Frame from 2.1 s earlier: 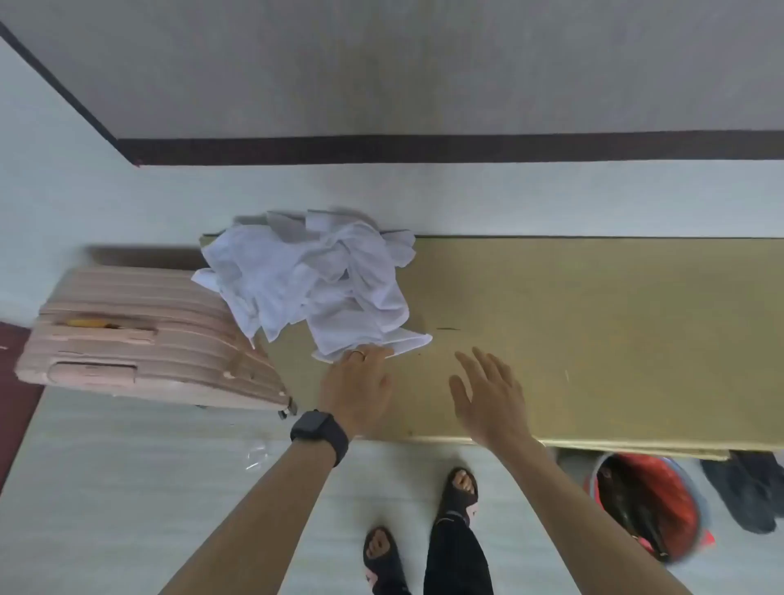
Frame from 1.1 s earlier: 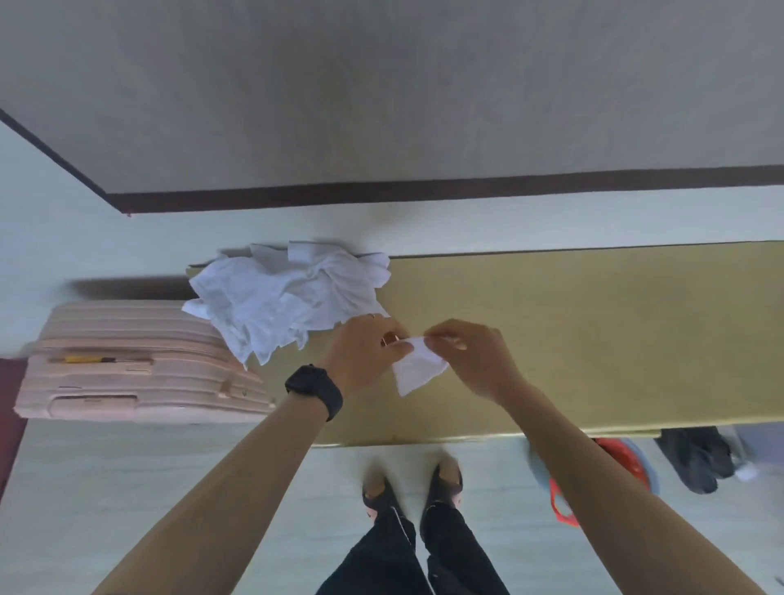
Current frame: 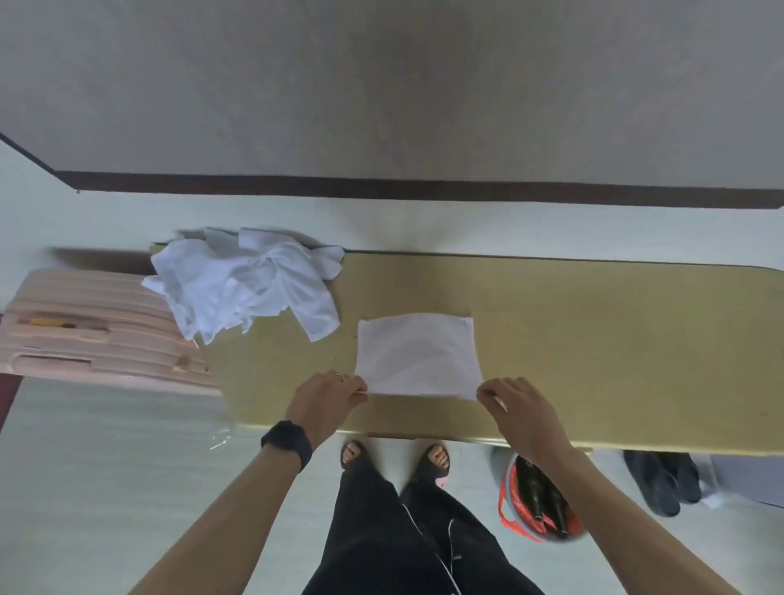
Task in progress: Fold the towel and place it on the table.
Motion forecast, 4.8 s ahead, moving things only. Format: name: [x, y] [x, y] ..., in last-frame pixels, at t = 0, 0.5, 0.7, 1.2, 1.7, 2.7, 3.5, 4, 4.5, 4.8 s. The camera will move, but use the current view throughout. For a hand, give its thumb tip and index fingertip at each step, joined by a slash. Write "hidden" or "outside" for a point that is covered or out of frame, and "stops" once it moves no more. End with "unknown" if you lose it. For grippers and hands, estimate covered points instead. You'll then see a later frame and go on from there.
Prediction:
white towel: [418, 356] [414, 392] [413, 393] [413, 390] [437, 363] [437, 363] [439, 343] [439, 343] [438, 348] [430, 352]
left hand: [365, 391]/[360, 387] [365, 364]/[368, 363] [362, 356]/[366, 356] [366, 353]/[359, 357] [437, 297]/[441, 297] [407, 424]/[416, 411] [417, 314]/[418, 313] [429, 320]/[429, 311] [421, 346]/[406, 354] [417, 349]/[398, 346]
right hand: [483, 397]/[482, 397] [474, 369]/[468, 369] [473, 373]/[470, 370] [473, 379]/[474, 376] [471, 403]/[466, 401] [460, 411]/[456, 407] [462, 322]/[460, 322] [460, 338]/[475, 340] [451, 353]/[462, 356] [442, 356]/[452, 353]

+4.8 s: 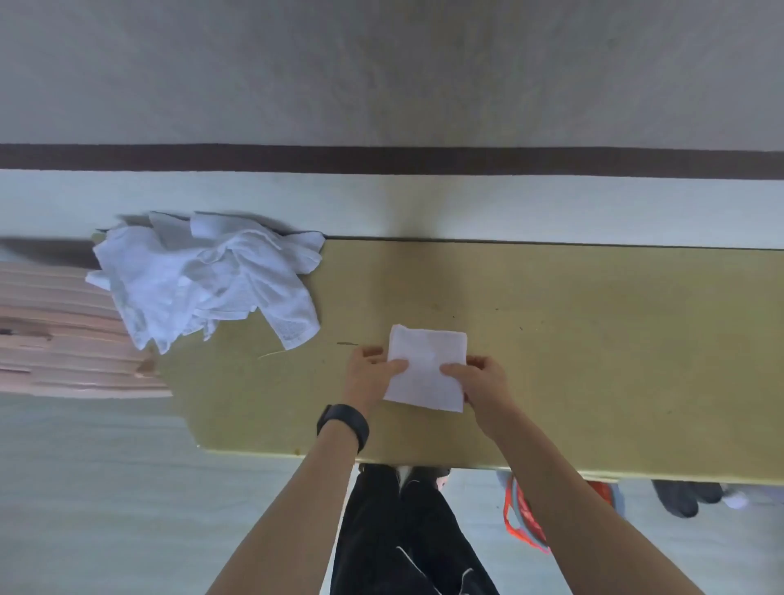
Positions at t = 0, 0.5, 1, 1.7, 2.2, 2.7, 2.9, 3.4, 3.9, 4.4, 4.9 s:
white towel: [426, 367] [173, 515] outside hidden hidden outside outside outside outside outside hidden
left hand: [410, 362]/[389, 355] [108, 540]/[124, 522] unknown
right hand: [442, 370]/[453, 364] [185, 473]/[184, 463] outside unknown

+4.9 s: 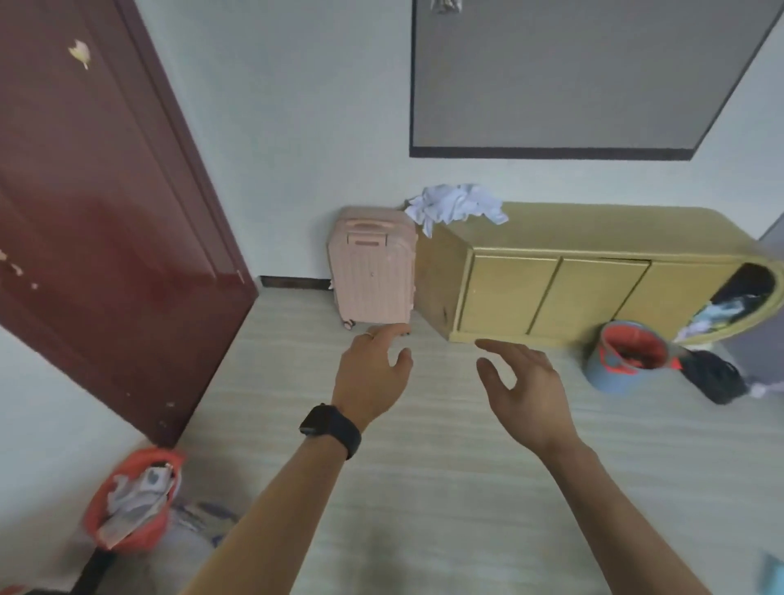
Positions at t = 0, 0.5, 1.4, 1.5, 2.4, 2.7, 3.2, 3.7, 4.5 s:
white towel: hidden hidden [516, 177] [516, 177] [499, 196] [515, 179] [557, 157] [554, 149] [565, 155]
left hand: [406, 350]/[407, 326] [521, 265]/[523, 255] [545, 201]/[543, 199] [539, 202]/[537, 200] [504, 225]/[502, 225] [527, 205]/[525, 206] [552, 154]/[549, 160] [552, 142]/[546, 150] [538, 160]/[539, 159]
right hand: [481, 365]/[476, 344] [585, 279]/[581, 267] [583, 202]/[576, 200] [576, 201]/[571, 200] [535, 232]/[538, 222] [535, 215]/[538, 213] [548, 159]/[547, 166] [563, 154]/[560, 157] [594, 163]/[592, 163]

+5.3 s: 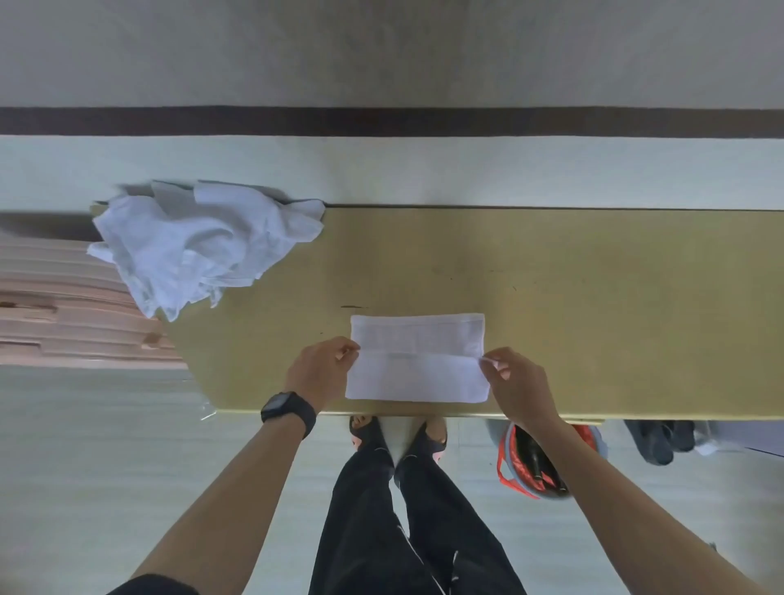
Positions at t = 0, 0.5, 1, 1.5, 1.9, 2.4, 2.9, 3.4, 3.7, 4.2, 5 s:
white towel: [416, 358] [418, 344] [418, 343] [421, 343] [410, 338] [405, 340] [420, 359] [420, 358] [420, 373] [422, 345] [430, 335]
left hand: [352, 349]/[357, 348] [354, 316]/[357, 315] [353, 314]/[351, 314] [383, 291]/[381, 274] [394, 350]/[379, 314] [449, 419]/[436, 390] [385, 424]/[395, 418] [375, 423]/[387, 416] [375, 432]/[387, 426] [392, 312]/[400, 312] [418, 314]/[417, 302]
right hand: [484, 361]/[482, 362] [480, 315]/[477, 311] [480, 312]/[478, 311] [477, 358]/[486, 346] [429, 405]/[434, 369] [465, 402]/[466, 371] [470, 424]/[455, 413] [459, 418]/[451, 407] [452, 433]/[446, 427] [457, 326]/[453, 326] [454, 322]/[469, 318]

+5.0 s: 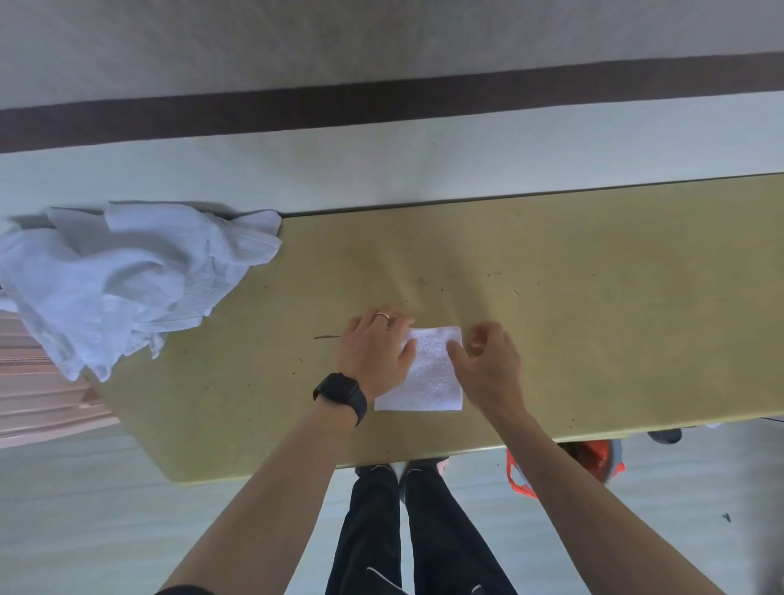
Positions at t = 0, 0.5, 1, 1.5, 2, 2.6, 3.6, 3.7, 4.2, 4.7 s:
white towel: [426, 371] [419, 399] [419, 400] [412, 386] [155, 548] hidden hidden hidden hidden hidden
left hand: [408, 338]/[405, 322] [396, 388]/[383, 397] [395, 387]/[372, 387] [384, 389]/[373, 368] outside/[94, 545] unknown
right hand: [452, 343]/[468, 336] [442, 386]/[459, 386] [445, 399]/[459, 392] [446, 368]/[446, 356] [180, 467]/[175, 443] unknown

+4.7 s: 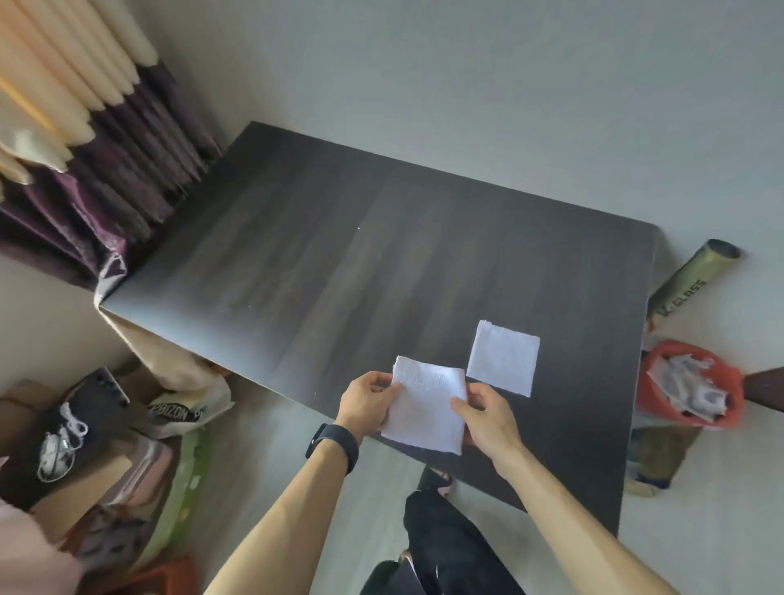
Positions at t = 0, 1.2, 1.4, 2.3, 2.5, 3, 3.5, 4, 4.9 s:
white towel: [426, 405] [432, 330] [432, 327] hidden hidden hidden hidden hidden hidden
left hand: [399, 382]/[397, 382] [450, 355]/[452, 324] [451, 353]/[453, 323] outside unknown
right hand: [454, 399]/[456, 395] [488, 351]/[500, 331] [484, 353]/[494, 333] outside unknown

